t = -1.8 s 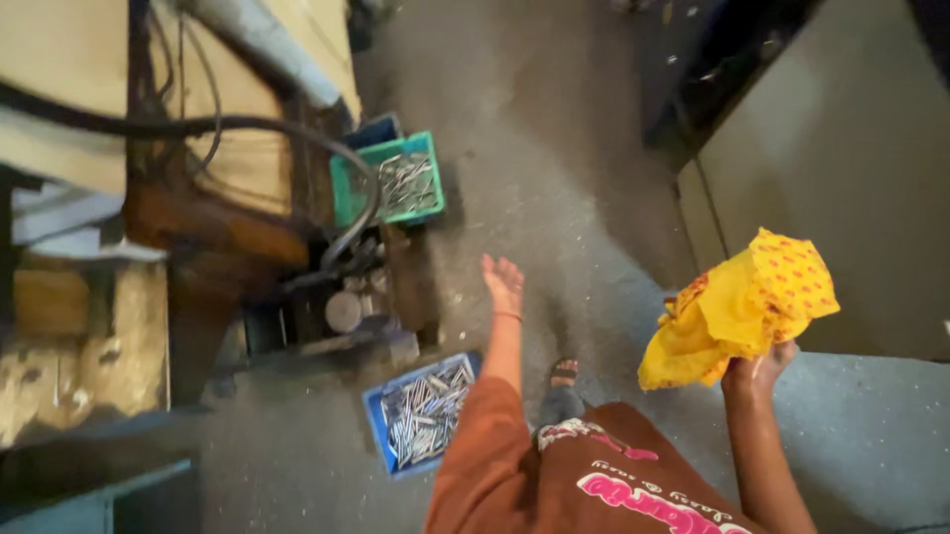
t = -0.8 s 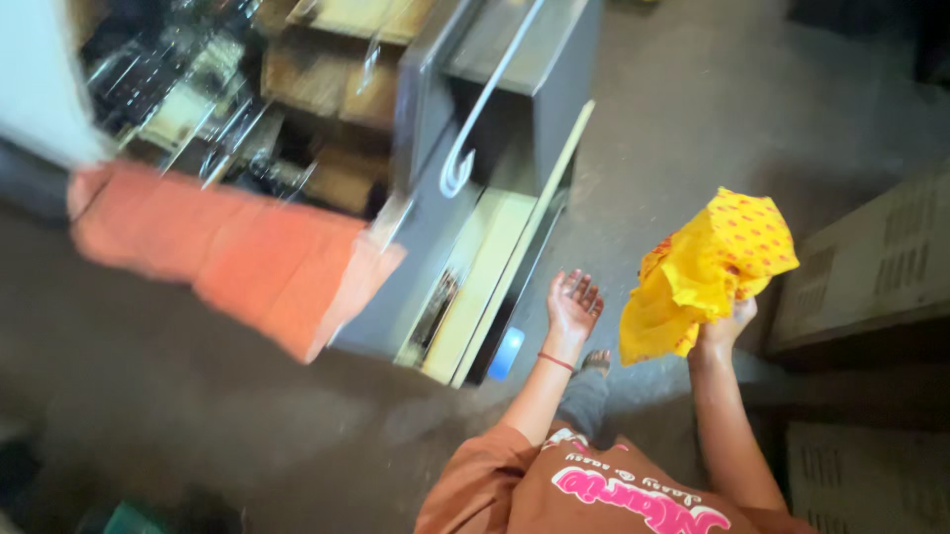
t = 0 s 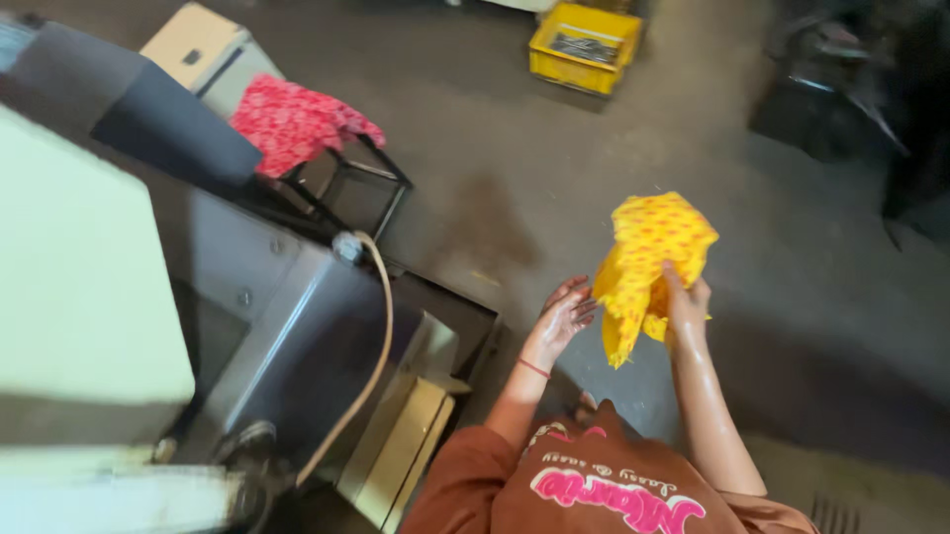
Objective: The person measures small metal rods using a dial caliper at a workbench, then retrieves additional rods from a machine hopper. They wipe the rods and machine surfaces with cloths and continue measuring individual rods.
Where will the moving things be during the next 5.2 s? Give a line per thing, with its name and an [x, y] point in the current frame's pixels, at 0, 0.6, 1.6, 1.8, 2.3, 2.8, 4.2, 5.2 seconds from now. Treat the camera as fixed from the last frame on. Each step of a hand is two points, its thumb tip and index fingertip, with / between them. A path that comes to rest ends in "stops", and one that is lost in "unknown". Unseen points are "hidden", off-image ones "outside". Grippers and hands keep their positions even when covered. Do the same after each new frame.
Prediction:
yellow patterned cloth: [650, 267] [455, 143] outside outside outside outside outside outside
left hand: [578, 294]/[577, 279] [433, 125]/[433, 114] outside outside outside outside outside outside
right hand: [667, 269]/[662, 264] [522, 77]/[507, 87] outside outside outside outside outside outside

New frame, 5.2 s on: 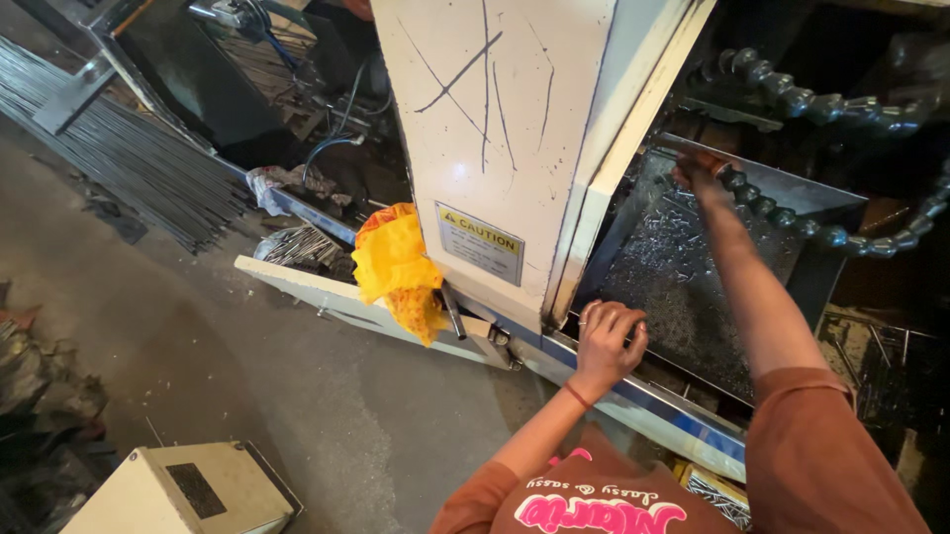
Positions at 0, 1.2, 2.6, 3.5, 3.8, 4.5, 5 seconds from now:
right hand: [677, 152]/[680, 147] [701, 159]/[703, 160] [714, 158]/[709, 162] [712, 164]/[709, 166] [712, 164]/[709, 166] [706, 162]/[706, 164] [707, 174]/[712, 176]

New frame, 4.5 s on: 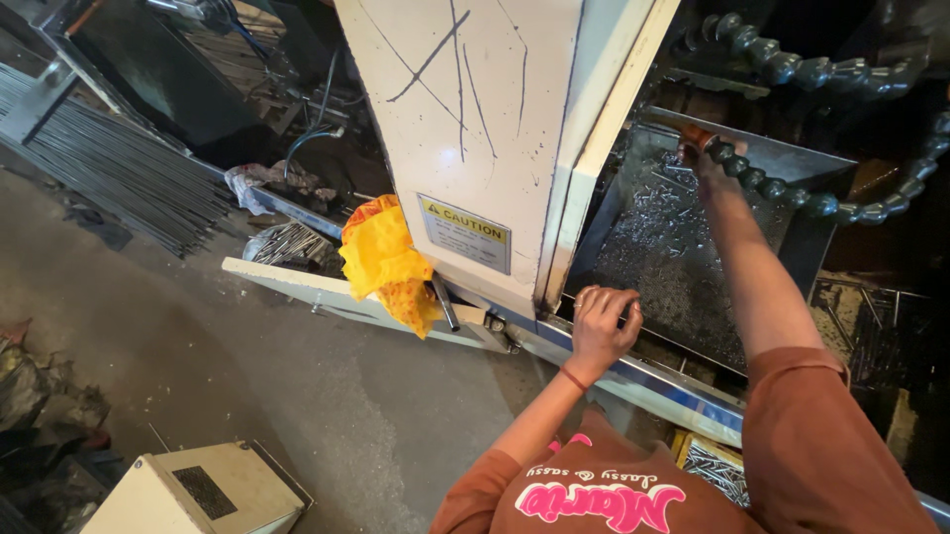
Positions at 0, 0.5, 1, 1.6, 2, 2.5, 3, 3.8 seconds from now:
small metal rod: hidden hidden [768, 227] [886, 420] outside outside outside outside
left hand: [636, 303]/[633, 294] [635, 304]/[631, 294] [645, 315]/[642, 307] [646, 296]/[642, 291] [800, 462]/[799, 451] outside outside outside
right hand: [686, 126]/[686, 128] [688, 139]/[693, 140] [797, 227]/[807, 226] [906, 431]/[913, 430] outside outside outside outside

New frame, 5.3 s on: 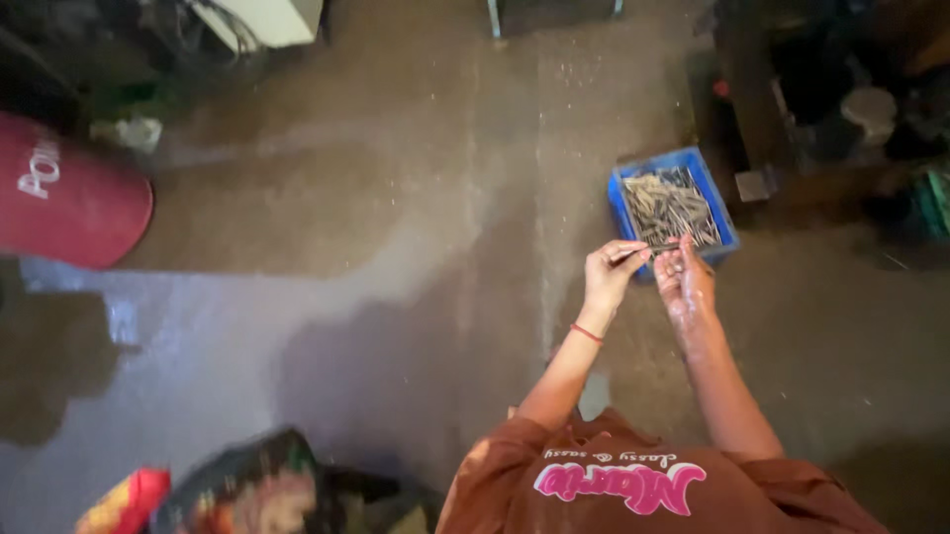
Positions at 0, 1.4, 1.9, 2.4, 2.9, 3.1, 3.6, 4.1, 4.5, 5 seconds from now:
small metal rod: [661, 248] outside outside outside outside outside outside outside outside outside
left hand: [646, 255]/[643, 247] outside outside outside outside outside outside outside outside outside
right hand: [690, 230]/[676, 234] outside outside outside outside outside outside outside outside outside

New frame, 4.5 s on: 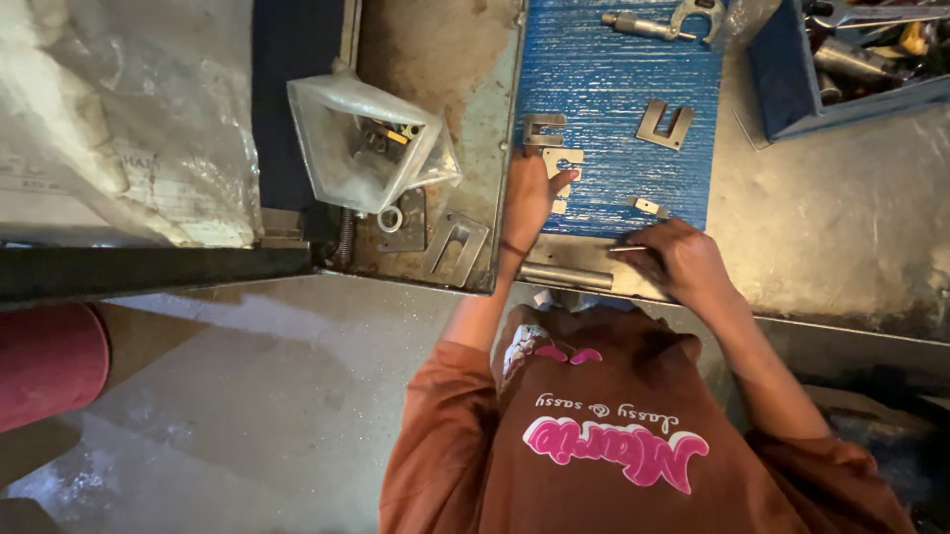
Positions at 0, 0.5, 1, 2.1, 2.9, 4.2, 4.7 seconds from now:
small metal rod: [629, 249] [627, 257] [631, 261] [599, 219] hidden [644, 186] [598, 179]
square keyhole gauge plate: [564, 162] [564, 162] [581, 176] [574, 200] [535, 135] [515, 123] [515, 123]
square keyhole gauge plate: [558, 199] [554, 198] hidden [528, 161] stops
U-slotted metal gauge plate: [545, 129] [545, 129] [545, 129] [545, 129] [545, 129] [595, 123] [578, 158]
left hand: [581, 173]/[549, 149] [571, 209]/[536, 190] [598, 184]/[561, 163] [602, 177]/[601, 198] [541, 133]/[520, 123] [609, 110]/[596, 128] [586, 129]/[597, 163]
right hand: [624, 258]/[627, 245] [620, 267]/[627, 257] [624, 268]/[635, 256] [615, 229]/[604, 223] [693, 205]/[685, 217] [668, 192]/[663, 182] [620, 178]/[611, 171]

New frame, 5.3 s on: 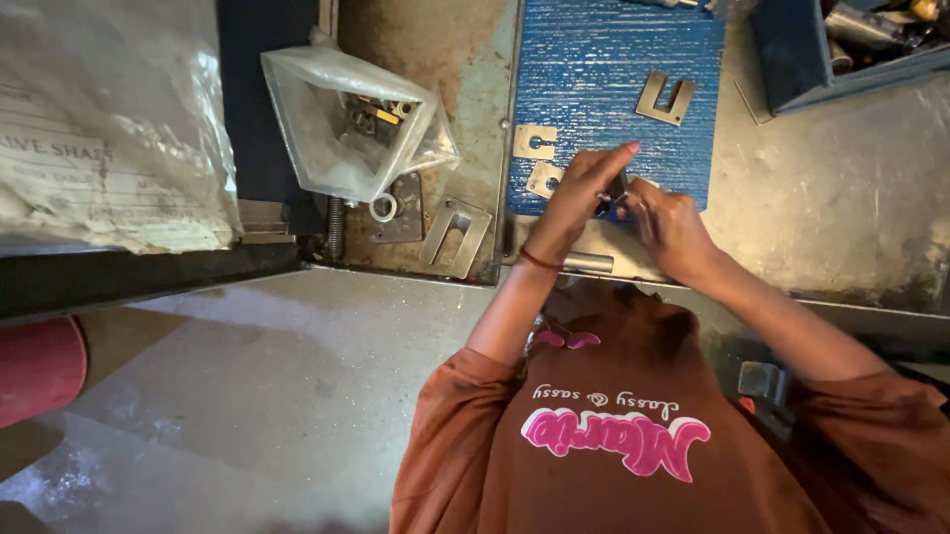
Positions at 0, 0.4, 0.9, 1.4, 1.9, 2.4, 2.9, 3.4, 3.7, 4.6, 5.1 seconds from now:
small metal rod: [613, 197] [637, 209] [668, 225] [651, 216] [613, 195] [623, 209] [615, 202] [622, 196] [605, 152] hidden hidden
square keyhole gauge plate: [545, 179] [545, 179] [545, 179] [557, 168] [593, 180] [607, 210] [602, 203] [527, 144] [540, 150] stops
U-slotted metal gauge plate: [615, 188] [549, 104] [531, 99] [534, 81] stops
left hand: [629, 144]/[625, 181] [541, 63]/[548, 86] [518, 80]/[508, 87] [576, 181]/[525, 167] [584, 149]/[592, 172] [631, 169]/[633, 187] [625, 161]/[623, 188] [545, 126]/[535, 116] [543, 140]/[523, 127] [526, 207]/[525, 184] [527, 208]/[523, 190]
right hand: [632, 202]/[633, 206] [734, 214]/[719, 219] [687, 214]/[679, 224] [663, 229]/[661, 213] [627, 207]/[626, 193] [625, 212]/[617, 223] [623, 206]/[618, 228] [640, 194]/[628, 196] [616, 151]/[606, 161] [447, 77]/[437, 50] outside

